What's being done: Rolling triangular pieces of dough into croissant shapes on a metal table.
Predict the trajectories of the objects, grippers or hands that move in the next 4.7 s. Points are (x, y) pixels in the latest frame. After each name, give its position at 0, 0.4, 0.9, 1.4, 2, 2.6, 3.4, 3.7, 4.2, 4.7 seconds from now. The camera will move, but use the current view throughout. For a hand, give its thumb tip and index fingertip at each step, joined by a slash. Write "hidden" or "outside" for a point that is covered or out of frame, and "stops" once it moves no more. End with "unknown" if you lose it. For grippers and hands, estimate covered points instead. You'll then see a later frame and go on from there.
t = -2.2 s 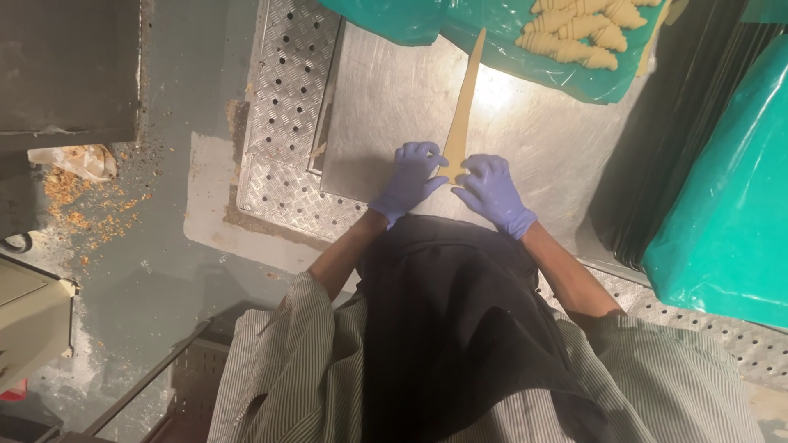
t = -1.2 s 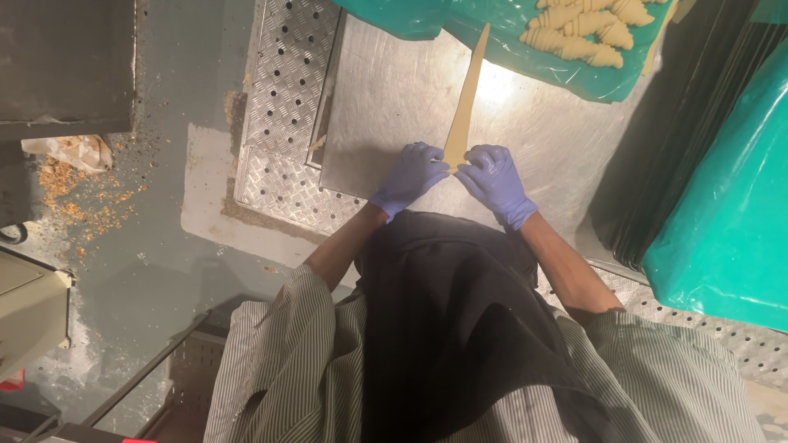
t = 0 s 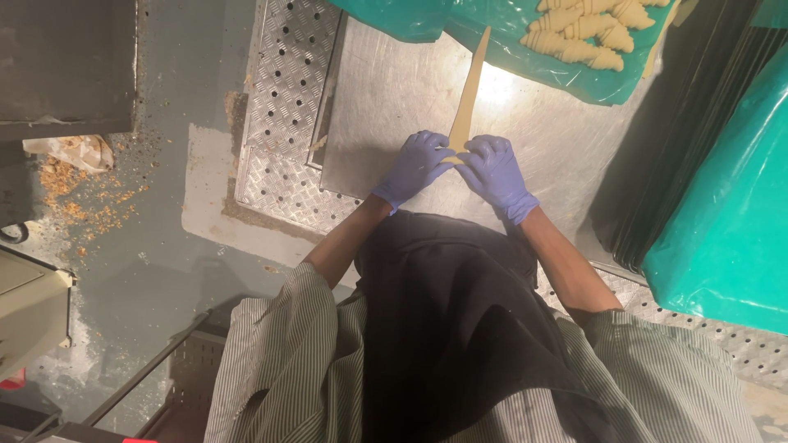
dough triangle rolled into a croissant: (462, 123) (463, 127) (465, 127) (488, 142) (526, 156) (539, 168) stops
left hand: (452, 167)/(454, 156) (454, 163)/(452, 150) (461, 162)/(475, 132) (476, 160)/(487, 137) (507, 164)/(520, 152) (523, 176)/(533, 155) (530, 186)/(540, 160) (531, 185)/(540, 159) (532, 189)/(543, 163) (528, 179)/(538, 154)
right hand: (458, 168)/(460, 156) (458, 164)/(461, 146) (460, 157)/(467, 141) (486, 154)/(496, 148) (516, 172)/(525, 165) (543, 182)/(554, 175) (541, 185)/(551, 173) (542, 185)/(551, 177) (544, 185)/(554, 176) (550, 183)/(557, 176)

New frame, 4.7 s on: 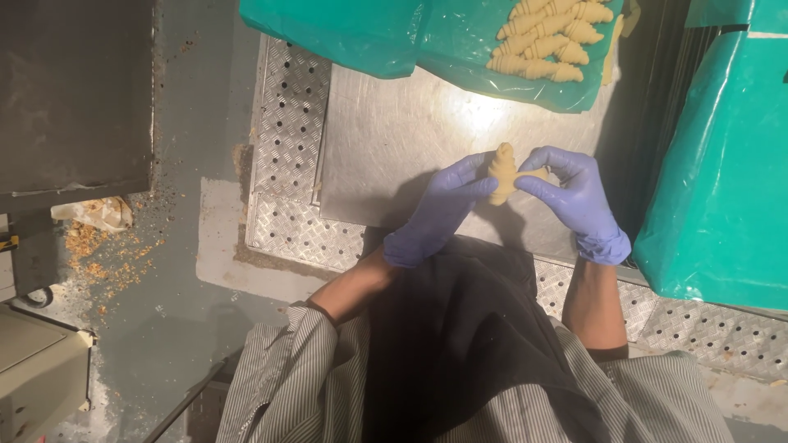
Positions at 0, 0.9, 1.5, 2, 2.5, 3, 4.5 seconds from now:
dough triangle rolled into a croissant: (504, 174) (499, 174) (507, 177) (504, 175) (500, 170) (504, 169) outside
left hand: (492, 183)/(502, 160) (496, 187)/(511, 162) (495, 186)/(512, 163) (499, 183)/(516, 163) (500, 183)/(510, 156) (503, 181)/(514, 155) outside
right hand: (516, 185)/(522, 178) (513, 181)/(519, 179) (521, 179)/(528, 177) (518, 176)/(526, 176) (516, 175)/(522, 173) (520, 167)/(525, 168) (536, 121)/(533, 115)

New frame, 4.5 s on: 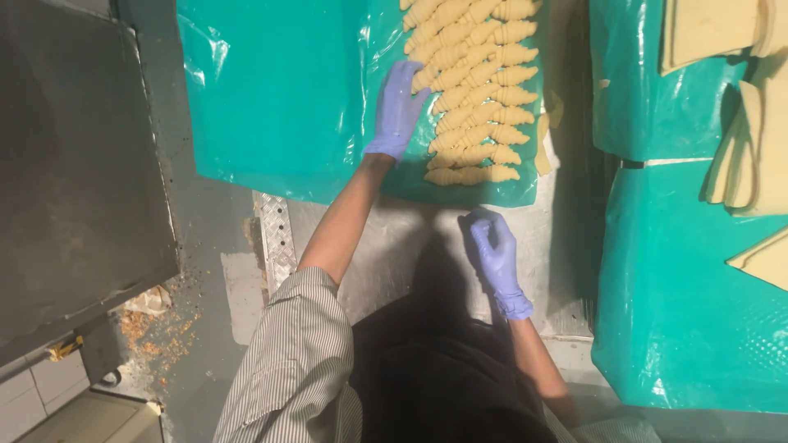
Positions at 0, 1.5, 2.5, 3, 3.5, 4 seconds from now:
dough triangle rolled into a croissant: (766, 262) (582, 358) (459, 367) (460, 331) (429, 297) (423, 278)
flat dough triangle: (768, 265) (586, 300) (737, 257) outside stops
left hand: (429, 92)/(420, 62) (543, 351)/(556, 321) (439, 355)/(454, 344) (439, 332)/(454, 322) (423, 301)/(436, 294) (413, 297)/(426, 297)
right hand: (472, 225)/(472, 213) (604, 351)/(600, 315) outside/(780, 386) (492, 317)/(449, 310) (433, 294)/(420, 284) (418, 265)/(412, 262)

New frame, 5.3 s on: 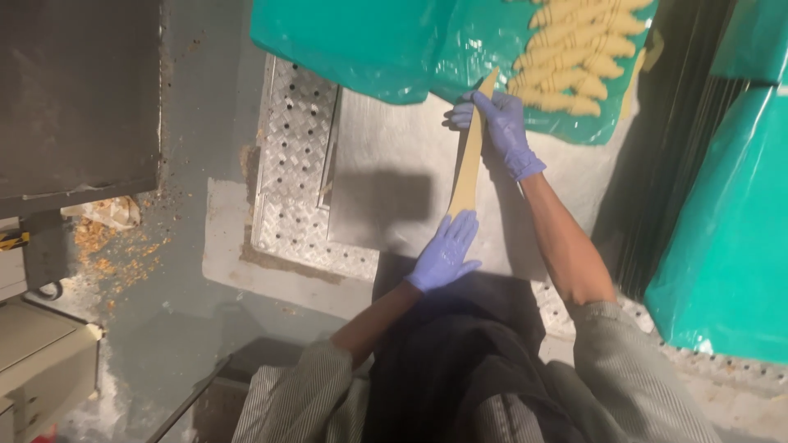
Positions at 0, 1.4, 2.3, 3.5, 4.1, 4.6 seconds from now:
dough triangle rolled into a croissant: (469, 166) (463, 191) (474, 201) (470, 192) stops
left hand: (480, 262)/(474, 218) (437, 252)/(437, 229) (455, 248)/(456, 246) (455, 252)/(457, 238) (457, 240)/(457, 234) (460, 241)/(462, 229)
right hand: (475, 92)/(464, 98) (480, 226)/(478, 218) (482, 249)/(483, 244) (470, 248)/(477, 239) (469, 243)/(476, 232) (468, 244)/(470, 239)

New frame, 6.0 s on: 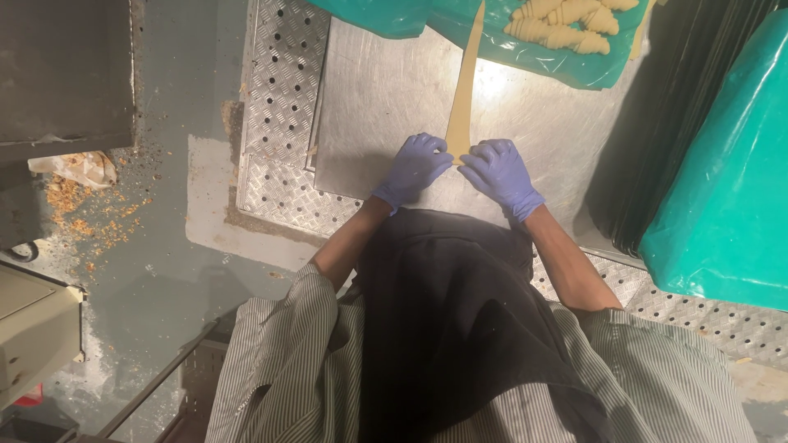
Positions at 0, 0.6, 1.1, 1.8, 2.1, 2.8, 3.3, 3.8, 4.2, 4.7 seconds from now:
dough triangle rolled into a croissant: (462, 108) (461, 108) (461, 108) (462, 107) (463, 109) (463, 115) (462, 118) (463, 117) (464, 115) (473, 124)
left hand: (449, 166)/(449, 160) (450, 165)/(453, 154) (454, 167)/(455, 153) (452, 160)/(452, 151) (452, 160)/(453, 149) (455, 157)/(456, 143) (455, 153)/(455, 140) (456, 150)/(457, 135) (461, 142)/(471, 114) (460, 130)/(473, 118)
right hand: (463, 169)/(465, 159) (463, 165)/(465, 158) (465, 164)/(466, 157) (464, 163)/(465, 154) (463, 161)/(464, 152) (462, 158)/(463, 147) (462, 154)/(463, 141) (464, 149)/(465, 135) (466, 143)/(470, 125) (472, 138)/(480, 87)

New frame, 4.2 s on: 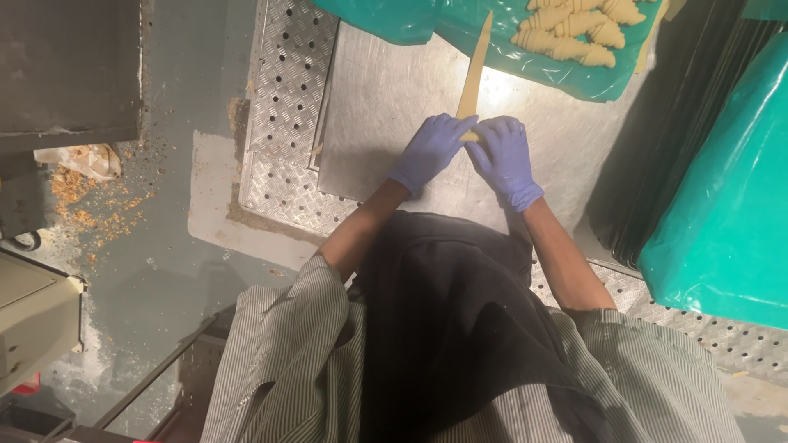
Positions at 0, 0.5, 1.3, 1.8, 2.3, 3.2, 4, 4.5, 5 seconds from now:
dough triangle rolled into a croissant: (468, 117) (477, 126) (506, 153) (504, 158) (510, 165) stops
left hand: (464, 144)/(475, 116) (464, 132)/(477, 120) (490, 166)/(508, 155) (495, 175)/(507, 154) (496, 173)/(511, 152) (498, 170)/(511, 149) stops
right hand: (468, 145)/(474, 127) (476, 140)/(485, 90) (501, 167)/(500, 120) (506, 175)/(506, 127) (511, 179)/(517, 122) (512, 181)/(517, 127) (521, 179)/(525, 123) stops

